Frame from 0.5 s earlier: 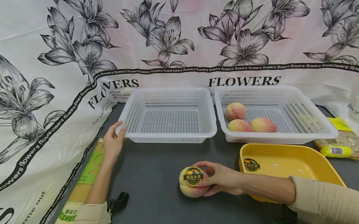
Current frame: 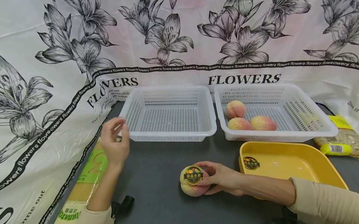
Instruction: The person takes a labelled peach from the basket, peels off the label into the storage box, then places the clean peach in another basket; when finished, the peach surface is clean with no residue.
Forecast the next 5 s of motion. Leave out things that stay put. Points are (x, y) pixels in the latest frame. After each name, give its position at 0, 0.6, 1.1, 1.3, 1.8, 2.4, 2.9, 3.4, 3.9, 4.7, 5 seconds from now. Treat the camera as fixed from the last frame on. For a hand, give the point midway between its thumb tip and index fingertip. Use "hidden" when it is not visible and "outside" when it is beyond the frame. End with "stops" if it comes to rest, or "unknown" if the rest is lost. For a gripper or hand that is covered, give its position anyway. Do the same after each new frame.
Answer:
round black and gold label sticker: (194, 175) (194, 175) (194, 175) (194, 175) (202, 171) (199, 171) (220, 153) (258, 156) (274, 165) (276, 167) (276, 167)
left hand: (130, 122) (197, 167) (199, 177) stops
right hand: (199, 172) (203, 171) (204, 171) (210, 161) (209, 164) (207, 167) (230, 154) (265, 156) (278, 163) (275, 155) (265, 147)

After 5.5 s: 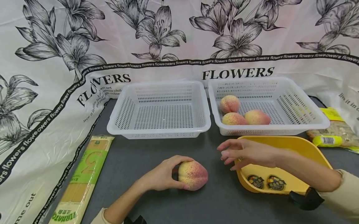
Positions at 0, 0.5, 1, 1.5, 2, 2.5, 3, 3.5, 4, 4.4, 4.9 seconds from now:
yellow-pink peach: (193, 175) (193, 176) (192, 176) (191, 178) (192, 178) (192, 177) (201, 145) (243, 91) (256, 93) (255, 101) (253, 105)
left hand: (194, 173) (195, 173) (191, 170) (140, 117) (115, 113) (119, 118) stops
right hand: (224, 151) (201, 162) (193, 165) (193, 170) (193, 170) (194, 168) (206, 135) (252, 84) (259, 86) (254, 96) (254, 101)

